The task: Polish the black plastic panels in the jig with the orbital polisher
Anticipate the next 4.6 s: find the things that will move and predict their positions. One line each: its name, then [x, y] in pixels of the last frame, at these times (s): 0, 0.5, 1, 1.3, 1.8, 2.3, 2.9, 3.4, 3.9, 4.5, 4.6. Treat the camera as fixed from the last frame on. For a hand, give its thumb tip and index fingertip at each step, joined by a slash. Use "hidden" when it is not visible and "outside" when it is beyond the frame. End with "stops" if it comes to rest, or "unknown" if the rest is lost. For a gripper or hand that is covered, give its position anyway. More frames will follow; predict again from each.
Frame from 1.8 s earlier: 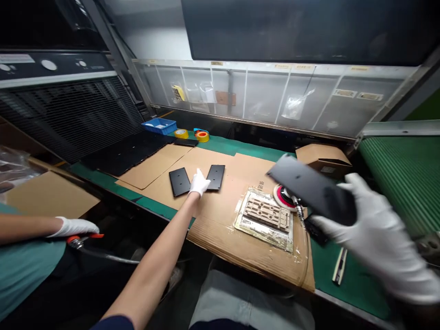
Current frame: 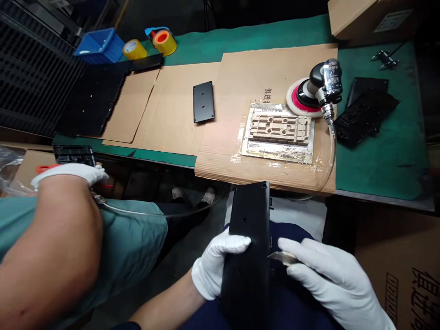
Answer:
black plastic panel: [247, 252] [247, 254] [263, 133] [272, 124] [276, 126] [270, 127] stops
orbital polisher with red pad: [314, 91] [314, 91] [314, 91] [313, 82] [305, 84] [267, 105] [247, 110] [252, 113] [252, 120] [283, 122] [284, 125]
utility knife: [286, 258] [284, 279] [414, 154] outside stops
left hand: [247, 244]/[258, 235] [244, 246]/[258, 236] [266, 127]/[266, 108] [279, 123]/[291, 110] [284, 149]/[292, 118] [221, 113]/[222, 109] [217, 122]/[217, 114] [222, 118]/[221, 110] [211, 116]/[206, 110] stops
right hand: [294, 269]/[283, 244] [296, 293]/[280, 264] [375, 164]/[376, 163] [337, 87]/[358, 65] [304, 77]/[313, 66] [263, 98]/[265, 94] [243, 104]/[244, 98] [249, 104]/[252, 101] [250, 108]/[250, 106] [281, 121]/[285, 114] [282, 120]/[285, 114]

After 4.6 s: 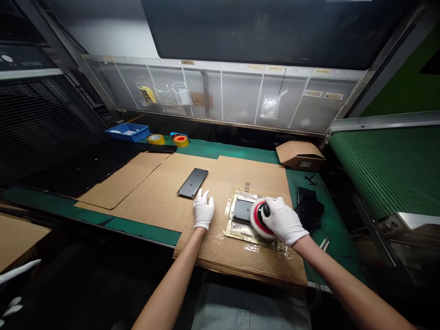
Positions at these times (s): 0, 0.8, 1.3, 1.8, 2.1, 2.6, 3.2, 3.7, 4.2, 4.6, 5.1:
orbital polisher with red pad: [264, 215] [248, 211] [256, 211] [250, 209] [255, 217] [243, 202] [272, 213] [280, 208] [277, 202] [273, 209] [246, 199]
right hand: [263, 211]/[264, 206] [248, 206]/[252, 196] [257, 205]/[263, 201] [250, 204]/[254, 199] [253, 212]/[258, 207] [240, 196]/[241, 189] [268, 207]/[272, 200] [274, 207]/[278, 203] [271, 200]/[274, 194] [269, 207]/[272, 199] [244, 195]/[244, 184]

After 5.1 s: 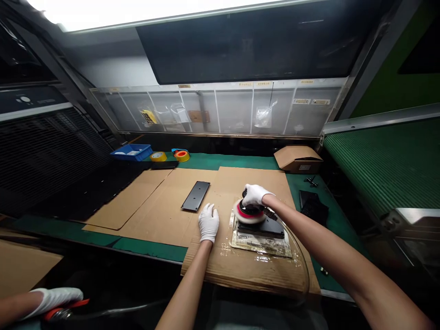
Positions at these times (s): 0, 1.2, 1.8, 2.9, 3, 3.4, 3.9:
orbital polisher with red pad: [250, 208] [249, 207] [249, 208] [265, 229] [266, 230] [249, 223] [247, 224]
left hand: [214, 210]/[215, 205] [214, 210]/[215, 205] [214, 210]/[215, 205] [287, 227]/[291, 220] [290, 227]/[293, 220] [253, 225]/[258, 214] [251, 229]/[255, 216]
right hand: [247, 204]/[247, 193] [247, 204]/[247, 193] [245, 204]/[246, 193] [282, 235]/[279, 232] [285, 235]/[282, 232] [253, 228]/[250, 224] [253, 231]/[250, 227]

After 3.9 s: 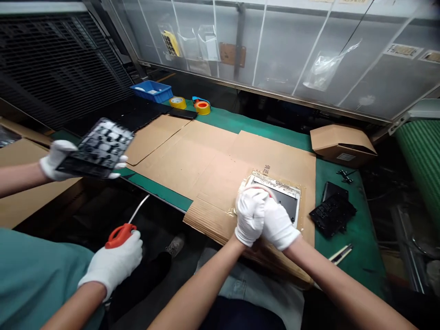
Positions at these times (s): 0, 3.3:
left hand: [260, 206]/[269, 194] [319, 240]/[315, 230]

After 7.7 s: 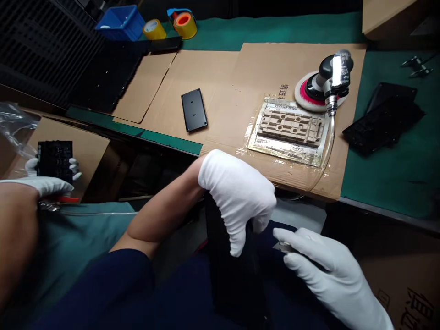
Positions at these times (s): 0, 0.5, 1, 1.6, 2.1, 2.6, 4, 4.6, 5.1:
black plastic panel: hidden hidden [239, 263] [242, 262] [239, 267] [267, 135] [286, 122] [278, 120] [278, 120]
orbital polisher with red pad: [323, 84] [323, 84] [323, 84] [323, 84] [323, 84] [323, 84] [315, 78] [269, 114] [265, 105]
utility knife: [285, 247] [269, 251] [268, 263] [265, 250] [266, 271] [405, 176] outside stops
right hand: [289, 259]/[276, 235] [274, 261]/[262, 240] [273, 268]/[262, 247] [267, 256]/[257, 236] [270, 273]/[258, 249] [388, 184]/[387, 180] [319, 67]/[331, 50] [262, 95]/[267, 90] [261, 92]/[266, 84]

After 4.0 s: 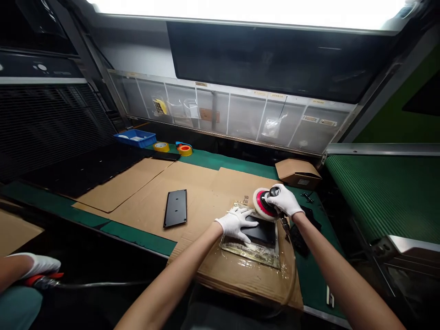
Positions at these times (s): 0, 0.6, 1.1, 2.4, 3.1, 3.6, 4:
orbital polisher with red pad: [267, 202] [243, 221] [240, 214] [252, 220] [248, 229] [258, 225] [254, 246]
left hand: [251, 246]/[257, 228] [238, 194]/[242, 193] [206, 219]/[209, 216] [209, 220]/[211, 218] stops
right hand: [268, 199]/[271, 191] [239, 210]/[241, 206] [238, 208]/[240, 202] [251, 215]/[254, 212] [246, 220]/[249, 216] [257, 219]/[260, 215] [255, 237]/[254, 229]

